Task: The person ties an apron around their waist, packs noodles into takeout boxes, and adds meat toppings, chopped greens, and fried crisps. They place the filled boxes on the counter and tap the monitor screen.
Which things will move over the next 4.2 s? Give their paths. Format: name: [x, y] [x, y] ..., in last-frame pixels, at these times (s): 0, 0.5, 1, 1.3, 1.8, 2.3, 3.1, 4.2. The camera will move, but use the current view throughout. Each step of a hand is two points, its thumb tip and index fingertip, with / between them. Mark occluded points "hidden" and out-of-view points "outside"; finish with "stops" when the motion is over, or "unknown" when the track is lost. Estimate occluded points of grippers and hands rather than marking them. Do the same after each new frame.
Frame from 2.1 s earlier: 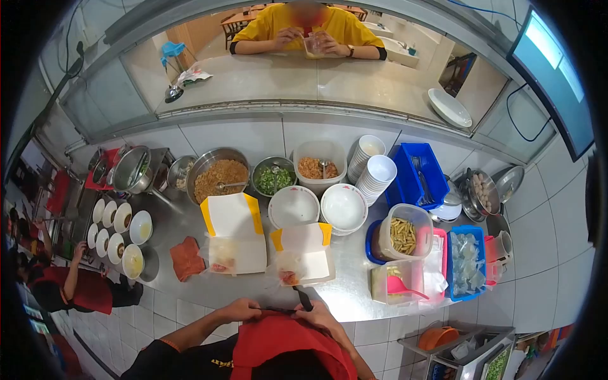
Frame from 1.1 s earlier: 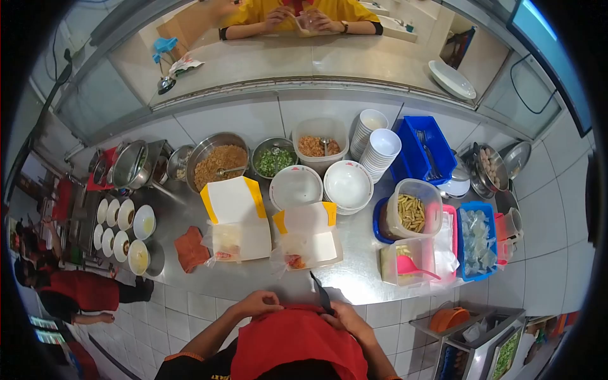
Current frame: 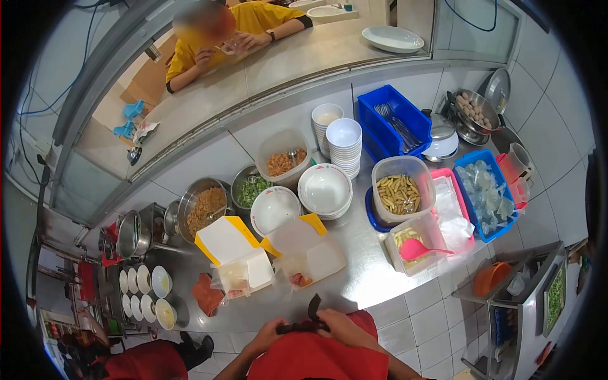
clear square tub with pink ladle: [415, 244] [415, 244] [415, 244] [415, 258] [365, 71] [343, 32] [262, 38] [262, 38]
left hand: [291, 333]/[287, 328] [290, 337]/[294, 329] [287, 335]/[293, 328] [280, 331]/[283, 319] [270, 335]/[274, 327] [272, 354]/[275, 348] [265, 363]/[267, 360] [271, 359]/[271, 356]
right hand: [319, 328]/[318, 317] [409, 282]/[405, 292] [423, 269]/[416, 275] [447, 277]/[436, 287] [393, 52]/[389, 62] [353, 16]/[356, 17] [383, 340]/[380, 337] [387, 345]/[379, 341]

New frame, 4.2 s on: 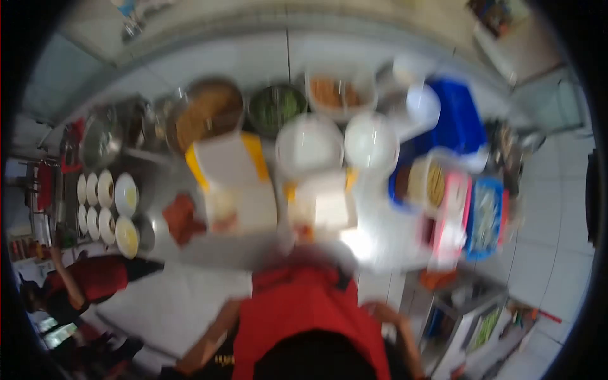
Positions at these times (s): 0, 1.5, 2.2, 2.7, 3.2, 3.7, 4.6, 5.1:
left hand: [250, 309]/[251, 305] [338, 316]/[339, 306] [321, 319]/[318, 309] [268, 294]/[271, 286] [256, 346]/[259, 335] [259, 325]/[252, 325] [296, 328]/[298, 325] [297, 316]/[298, 312]
right hand: [366, 316]/[358, 309] [353, 301]/[353, 309] [357, 325]/[360, 330] [348, 341]/[341, 335] [357, 323]/[352, 324] [353, 323]/[347, 327] [343, 325]/[338, 326] [307, 317]/[300, 302]

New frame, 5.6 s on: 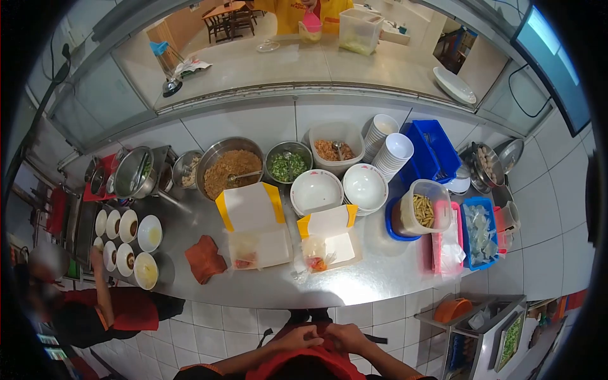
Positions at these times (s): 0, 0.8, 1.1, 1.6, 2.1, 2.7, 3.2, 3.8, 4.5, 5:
left hand: [322, 342]/[316, 341] [308, 344]/[310, 344] [321, 340]/[321, 334] [307, 358]/[317, 359] [317, 346]/[321, 348] [321, 332]/[319, 326] [319, 336]/[320, 328] [319, 338]/[320, 329] [315, 335]/[316, 324] [321, 333]/[321, 325]
right hand: [329, 340]/[327, 335] [351, 363]/[350, 358] [355, 350]/[350, 344] [389, 341]/[390, 344] [405, 293]/[396, 292] [371, 307]/[366, 293] [350, 322]/[348, 318] [332, 317]/[329, 316] [319, 323]/[315, 310] [328, 324]/[323, 314]

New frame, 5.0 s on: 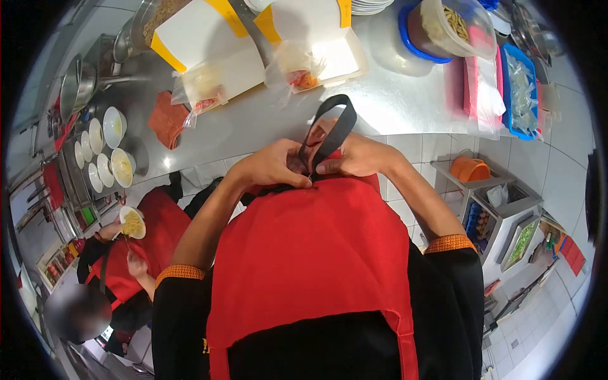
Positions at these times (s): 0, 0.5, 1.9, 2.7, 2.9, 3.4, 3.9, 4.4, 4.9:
metal spoon for minced meat: hidden hidden hidden hidden hidden hidden hidden [133, 18] [167, 17]
left hand: [311, 184]/[313, 171] [310, 189]/[311, 174] [280, 20]/outside [369, 194]/[370, 188] [370, 195]/[372, 188] unknown
right hand: [321, 170]/[313, 153] [326, 177]/[317, 167] [402, 226]/[401, 225] [418, 163]/[415, 160] [418, 150]/[414, 147] [414, 142]/[409, 139] [399, 127]/[394, 115] outside [191, 7]/[189, 5]

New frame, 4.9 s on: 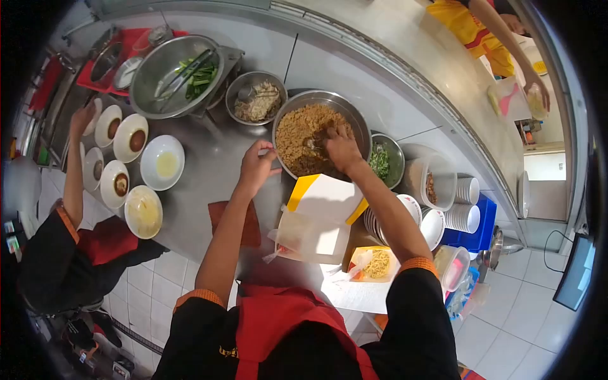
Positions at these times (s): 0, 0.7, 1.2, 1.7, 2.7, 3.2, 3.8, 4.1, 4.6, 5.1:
white and yellow takeout box with sauce packets: [318, 219] [318, 219] [297, 219] [271, 213] [311, 222] stops
white and yellow takeout box for noodles: [371, 264] [371, 264] [371, 264] [371, 264] [355, 254] [341, 258] [314, 253] [269, 240] [243, 195] [242, 166]
metal spoon for minced meat: [318, 143] [302, 117] [310, 123] [336, 151] [358, 160] [364, 163] [343, 144] [325, 149] [334, 145] [334, 131]
left hand: [275, 152]/[275, 148] [282, 177]/[279, 169] [263, 214]/[264, 220] [235, 233]/[228, 221] [334, 252]/[337, 251] [319, 254]/[322, 250] [286, 265]/[302, 260] [242, 271]/[264, 262] [206, 228]/[236, 203] [255, 205]/[236, 193]
right hand: [333, 150]/[330, 142] [324, 129]/[315, 125] [328, 134]/[322, 131] [347, 154]/[345, 153] [367, 168]/[365, 165] [374, 177]/[372, 171] [348, 154]/[349, 148] [328, 153]/[329, 154] [340, 148]/[335, 149] [357, 152]/[352, 150]

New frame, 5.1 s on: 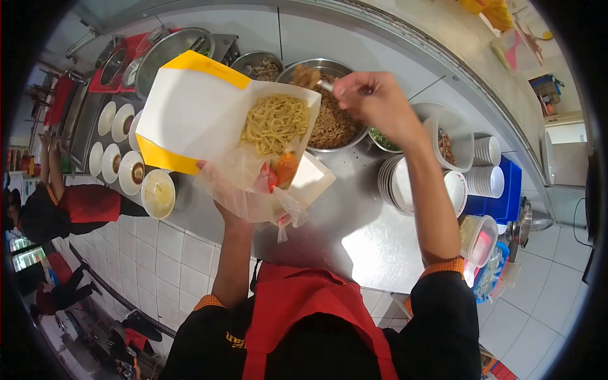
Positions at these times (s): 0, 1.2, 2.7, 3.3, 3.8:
white and yellow takeout box for noodles: [233, 128] [226, 128] [291, 111] [308, 113] [371, 110]
metal spoon for minced meat: [317, 82] [343, 126] hidden hidden hidden
metal spoon for chopped greens: hidden hidden [416, 107] [406, 119] [404, 144]
left hand: [252, 167]/[234, 158] [228, 184]/[202, 159] [312, 160]/[268, 133] [318, 162]/[285, 137] [358, 169]/[342, 134]
right hand: [342, 98]/[337, 97] [386, 111]/[386, 111] [430, 133]/[422, 131] [419, 137]/[417, 136] [446, 133]/[445, 133]

